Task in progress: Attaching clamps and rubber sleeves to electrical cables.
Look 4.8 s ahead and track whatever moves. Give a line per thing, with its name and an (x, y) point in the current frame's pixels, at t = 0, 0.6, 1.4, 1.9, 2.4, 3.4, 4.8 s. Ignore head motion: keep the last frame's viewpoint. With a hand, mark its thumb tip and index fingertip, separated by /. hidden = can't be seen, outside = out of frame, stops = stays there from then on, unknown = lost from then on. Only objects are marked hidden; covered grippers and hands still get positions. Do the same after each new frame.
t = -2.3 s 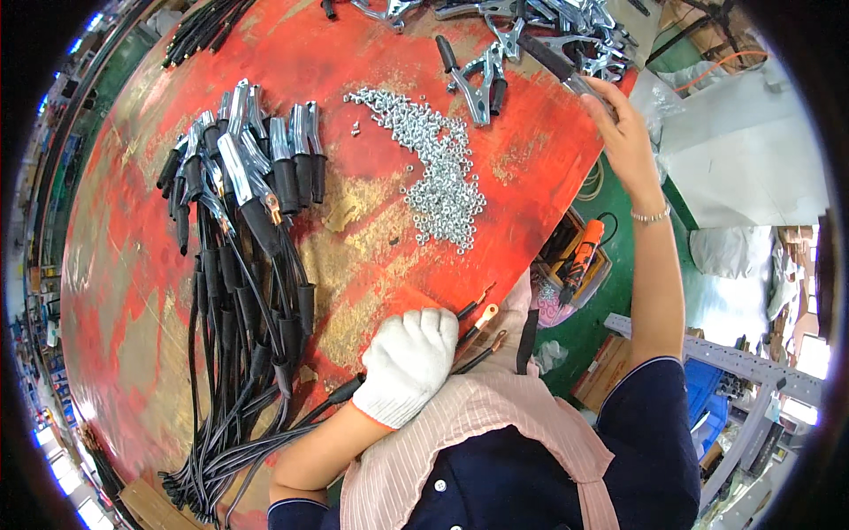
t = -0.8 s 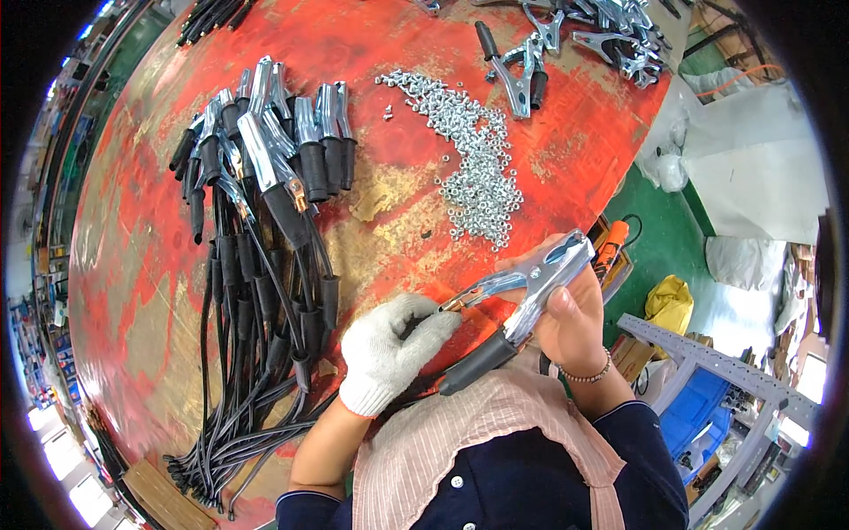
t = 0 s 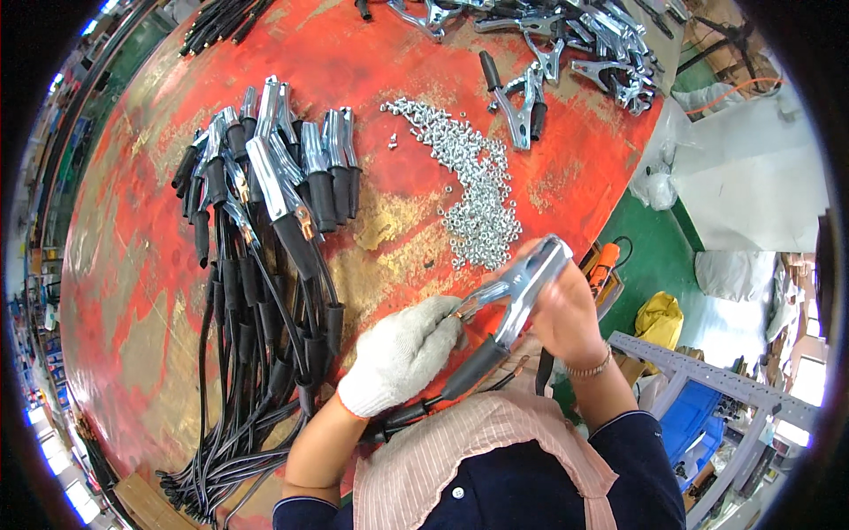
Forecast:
metal clamp with black grip: (520, 289) (490, 256) (538, 299) (548, 321) (413, 245) (475, 250) (477, 253)
black cable with copper lug and sleeve: (318, 419) (323, 399) (324, 415) (326, 415) (316, 415) (327, 414) (328, 411)
left hand: (454, 327)/(459, 310) (434, 313)/(446, 296) (457, 338)/(465, 319) (463, 344)/(468, 321) (411, 298)/(420, 276) (434, 309)/(432, 275) (437, 311)/(434, 277)
right hand: (562, 270)/(524, 244) (403, 152)/(405, 146) (482, 309)/(482, 302) (495, 330)/(484, 318) (475, 281)/(466, 268) (441, 297)/(439, 281) (449, 298)/(443, 285)

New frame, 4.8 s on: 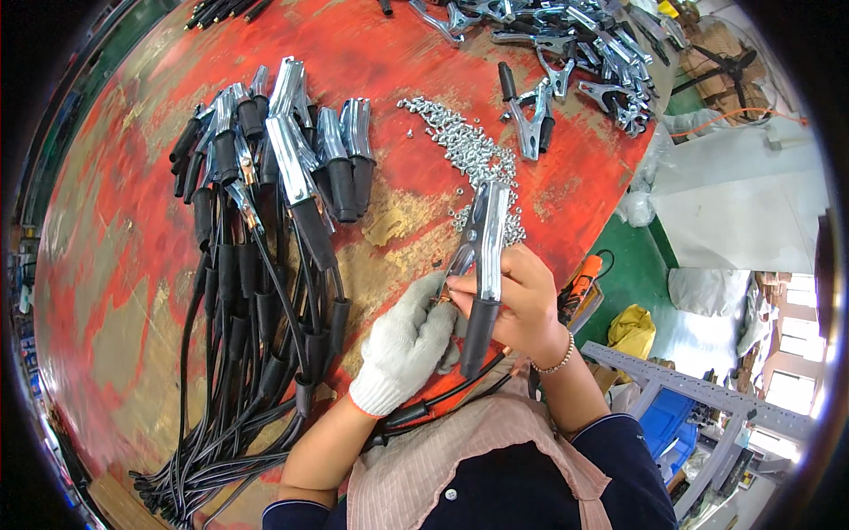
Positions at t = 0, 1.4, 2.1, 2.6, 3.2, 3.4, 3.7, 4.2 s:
metal clamp with black grip: (486, 254) (485, 251) (493, 254) (500, 258) (495, 254) (495, 257) (449, 230) (225, 175)
metal clamp with black grip: (524, 126) (524, 126) (524, 126) (524, 126) (524, 126) (524, 126) (524, 126) (518, 109)
black cable with copper lug and sleeve: (329, 412) (327, 414) (330, 415) (330, 417) (328, 416) (327, 417) (301, 423) (278, 326)
left hand: (445, 310)/(440, 277) (440, 308)/(437, 275) (442, 308)/(436, 276) (445, 310)/(442, 277) (442, 312)/(442, 277) (441, 312)/(442, 275) (388, 309)/(374, 255) (262, 309)/(235, 284)
right hand: (459, 298)/(457, 283) (462, 310)/(459, 289) (458, 299)/(459, 286) (453, 300)/(461, 284) (468, 310)/(468, 295) (469, 312)/(467, 298) (512, 217)/(516, 196) (506, 114)/(519, 101)

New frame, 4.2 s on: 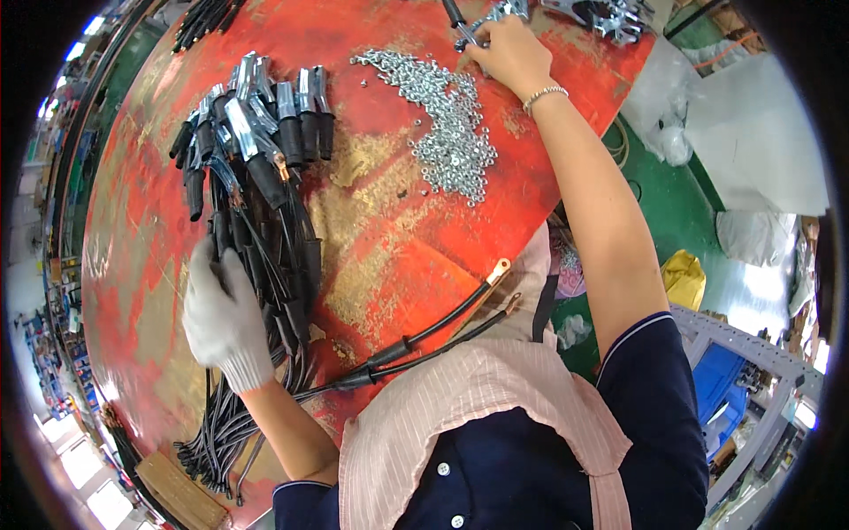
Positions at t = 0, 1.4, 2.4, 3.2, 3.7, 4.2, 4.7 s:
metal clamp with black grip: (475, 36) (582, 173) (509, 197) (478, 181) (470, 175) (494, 186) (409, 163)
black cable with copper lug and sleeve: (354, 380) (303, 321) (307, 367) (309, 352) (315, 344) (314, 348) (308, 347)
left hand: (238, 254)/(220, 238) (439, 211)/(441, 209) (434, 261)/(424, 261) (424, 230)/(436, 221) (418, 228)/(434, 221) (430, 241)/(443, 227) (394, 215)/(398, 189)
right hand: (466, 44)/(480, 29) (620, 170)/(589, 146) (545, 203)/(511, 171) (461, 101)/(454, 95) (418, 105)/(426, 99) (450, 209)/(454, 215) (476, 198)/(472, 189)

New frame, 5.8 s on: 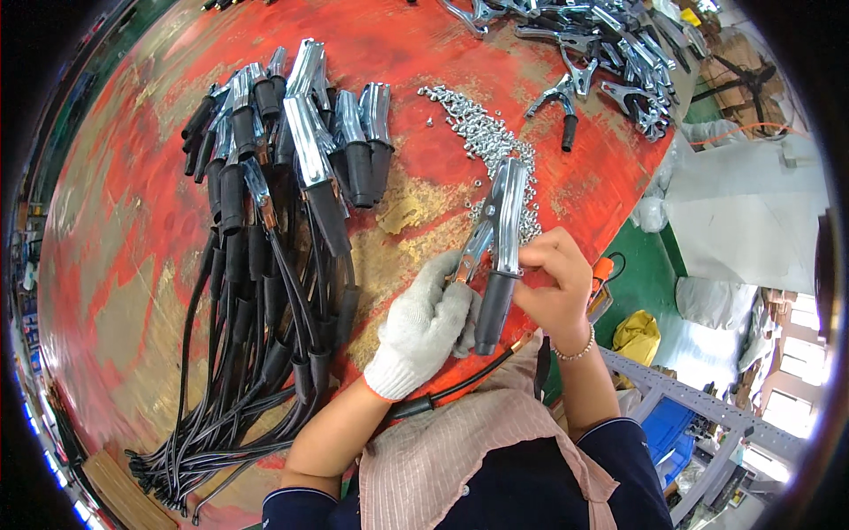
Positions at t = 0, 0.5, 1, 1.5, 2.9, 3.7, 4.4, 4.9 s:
metal clamp with black grip: (503, 232) (507, 235) (503, 233) (498, 232) (502, 231) (272, 132) (288, 139) (288, 139)
metal clamp with black grip: (561, 97) (561, 97) (561, 97) (561, 97) (561, 97) (561, 97) (618, 99) (606, 269)
black cable with copper lug and sleeve: (338, 395) (338, 396) (337, 398) (336, 399) (337, 398) (272, 381) (307, 327) (307, 327)
black cable with copper lug and sleeve: (413, 407) (413, 407) (413, 407) (413, 407) (413, 407) (413, 407) (391, 410) (326, 421)
left hand: (460, 288)/(463, 260) (459, 290)/(455, 254) (457, 291)/(451, 255) (450, 288)/(447, 256) (457, 288)/(453, 254) (285, 236)/(259, 188) (506, 368)/(498, 353) (455, 304)/(452, 301)
right hand: (495, 273)/(505, 259) (468, 279)/(475, 261) (473, 276)/(476, 261) (464, 282)/(470, 264) (475, 297)/(480, 272) (581, 121)/(569, 93) (616, 134)/(617, 111) (638, 301)/(618, 273)

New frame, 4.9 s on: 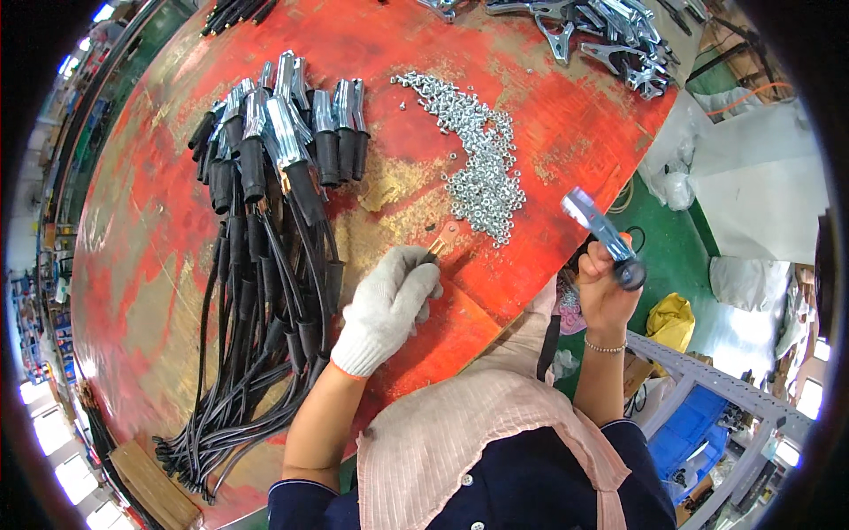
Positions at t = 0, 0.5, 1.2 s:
metal clamp with black grip: (600, 232) (560, 273) (546, 282)
black cable with copper lug and sleeve: (318, 391) (330, 408) (321, 415)
left hand: (433, 273)/(434, 273) (468, 310)/(457, 309) (467, 310)/(458, 306)
right hand: (637, 264)/(614, 236) (589, 273)/(562, 243) (563, 295)/(550, 250)

